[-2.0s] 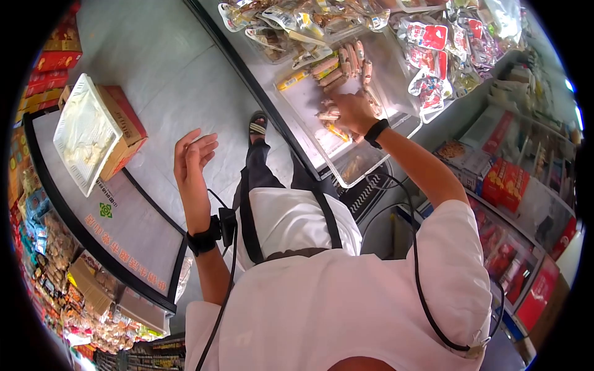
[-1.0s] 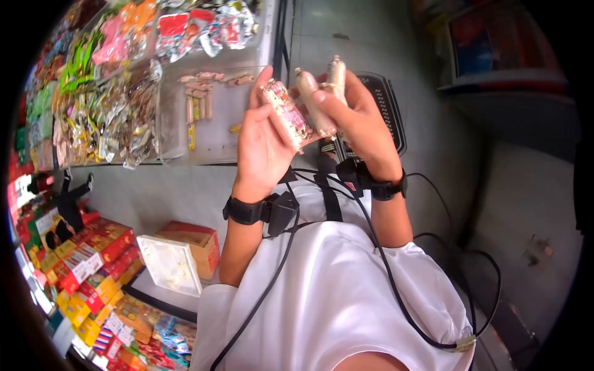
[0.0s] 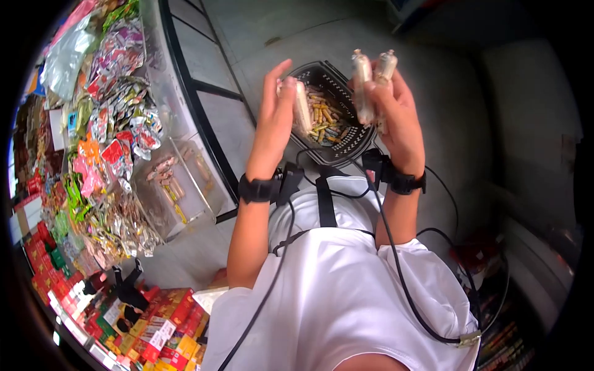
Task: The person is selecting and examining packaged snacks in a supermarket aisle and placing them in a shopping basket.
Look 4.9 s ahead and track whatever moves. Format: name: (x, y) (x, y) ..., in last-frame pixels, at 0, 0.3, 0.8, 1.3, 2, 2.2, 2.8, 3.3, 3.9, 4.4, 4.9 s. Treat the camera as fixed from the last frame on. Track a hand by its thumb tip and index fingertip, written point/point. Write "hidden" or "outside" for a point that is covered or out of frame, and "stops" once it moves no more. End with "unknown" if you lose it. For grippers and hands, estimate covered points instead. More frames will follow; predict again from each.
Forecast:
pink wrapped sausage: (301, 107) (290, 89) (303, 95) hidden hidden hidden hidden hidden hidden hidden hidden
pink wrapped sausage: (363, 88) (385, 80) (385, 82) (355, 103) hidden hidden hidden hidden hidden hidden hidden
pink wrapped sausage: (384, 70) (405, 65) (405, 67) (372, 78) (378, 76) (338, 104) hidden hidden hidden hidden hidden
pink wrapped sausage: hidden hidden hidden hidden (394, 118) (369, 127) (380, 102) (301, 102) hidden hidden hidden
left hand: (290, 79)/(288, 60) (277, 84)/(270, 46) (316, 88)/(297, 70) (339, 85)/(338, 66) (311, 82)/(306, 65) (320, 89)/(326, 75) (273, 90)/(261, 73) (188, 183)/(193, 168) (173, 191)/(160, 184) (183, 187)/(165, 184) (173, 190)/(164, 183)
right hand: (369, 79)/(365, 62) (391, 71)/(386, 56) (390, 75)/(384, 59) (361, 105)/(352, 79) (379, 88)/(366, 67) (352, 109)/(319, 90) (388, 71)/(357, 54) (354, 64)/(324, 49) (174, 142)/(172, 121) (178, 175)/(176, 167) (184, 169)/(179, 161)

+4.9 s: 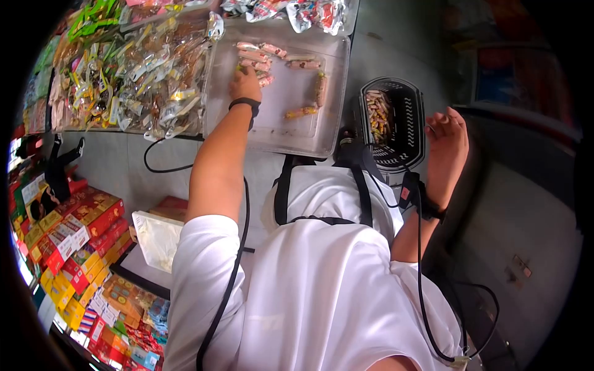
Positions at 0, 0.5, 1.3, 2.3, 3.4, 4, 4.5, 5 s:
yellow wrapped sausage: hidden hidden (211, 181) (354, 133) hidden hidden hidden hidden
pink wrapped sausage: hidden hidden (196, 184) (312, 123) (488, 162) hidden hidden hidden
pink wrapped sausage: hidden hidden (190, 192) (286, 118) (482, 141) (482, 175) (474, 156) hidden
pink wrapped sausage: hidden (245, 69) (188, 207) (279, 140) (479, 146) (476, 168) (479, 174) (485, 180)
left hand: (252, 81)/(245, 66) (259, 89)/(253, 81) (206, 192)/(193, 177) (318, 136)/(302, 102) (484, 155)/(481, 145) (482, 178)/(477, 175) (486, 190)/(480, 167) (484, 163)/(486, 183)
right hand: (458, 122)/(449, 107) (290, 87)/(283, 75) (280, 110)/(276, 86) (370, 108)/(359, 111) (496, 162)/(496, 157) (491, 172)/(487, 164) (488, 153)/(487, 155) (494, 175)/(491, 165)

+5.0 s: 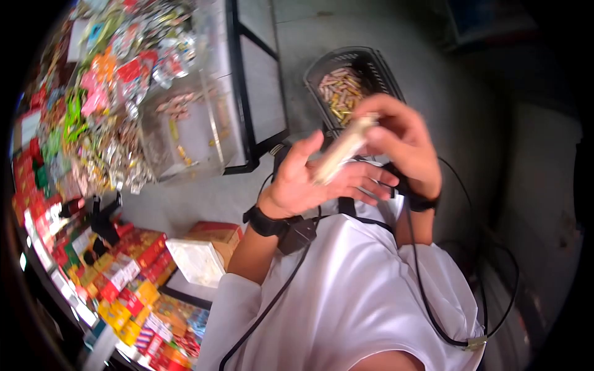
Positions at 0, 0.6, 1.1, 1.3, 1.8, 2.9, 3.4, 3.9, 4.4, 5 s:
pink wrapped sausage: hidden hidden hidden hidden hidden (145, 132) (184, 124) (358, 84) (414, 85) hidden
pink wrapped sausage: hidden hidden hidden hidden hidden hidden hidden hidden (384, 86) (396, 83)
pink wrapped sausage: hidden hidden hidden hidden hidden hidden hidden (333, 101) (383, 107) (388, 107)
pink wrapped sausage: hidden hidden hidden hidden hidden hidden hidden (327, 133) (371, 133) (377, 133)
yellow wrapped sausage: (174, 130) (174, 130) (174, 130) hidden hidden (159, 170) (188, 175) (307, 144) (352, 137) (358, 134)
left hand: (314, 122)/(388, 145) (173, 139)/(167, 138) (188, 139)/(186, 125) (174, 128)/(170, 118) (187, 122)/(183, 117) (146, 148)/(147, 136) (185, 134)/(193, 117) (323, 91)/(331, 86) (380, 94)/(384, 90) (392, 93)/(391, 73)
right hand: (370, 129)/(356, 113) (316, 52)/(317, 51) (149, 117)/(164, 108) (160, 119)/(165, 103) (175, 114)/(172, 103) (155, 150)/(151, 127) (196, 166)/(186, 117) (370, 96)/(366, 89) (425, 97)/(419, 90) (404, 99)/(407, 84)

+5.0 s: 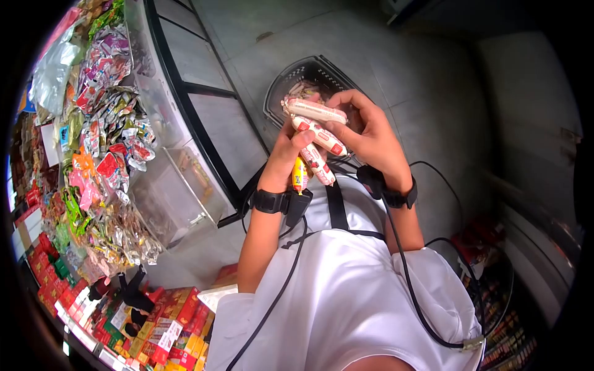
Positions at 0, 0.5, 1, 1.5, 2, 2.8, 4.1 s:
pink wrapped sausage: (316, 110) (322, 97) hidden hidden hidden hidden hidden
pink wrapped sausage: (319, 135) (298, 132) (299, 116) hidden hidden hidden hidden
pink wrapped sausage: hidden hidden (298, 146) (282, 144) (281, 133) hidden hidden
pink wrapped sausage: (316, 164) (302, 162) (296, 175) (290, 174) (292, 182) (283, 157) hidden
yellow wrapped sausage: (299, 174) (290, 179) (287, 192) (285, 190) (285, 198) (286, 182) (259, 173)
left hand: (312, 126)/(315, 96) (282, 125)/(289, 109) (271, 134)/(284, 120) (255, 136)/(267, 123) (257, 149)/(271, 132) (244, 147)/(260, 135) (221, 173)/(231, 158)
right hand: (329, 123)/(328, 105) (331, 120)/(339, 98) (323, 115)/(322, 118) (295, 151)/(295, 138) (306, 120)/(302, 122) (300, 144)/(300, 149) (284, 161)/(282, 164)

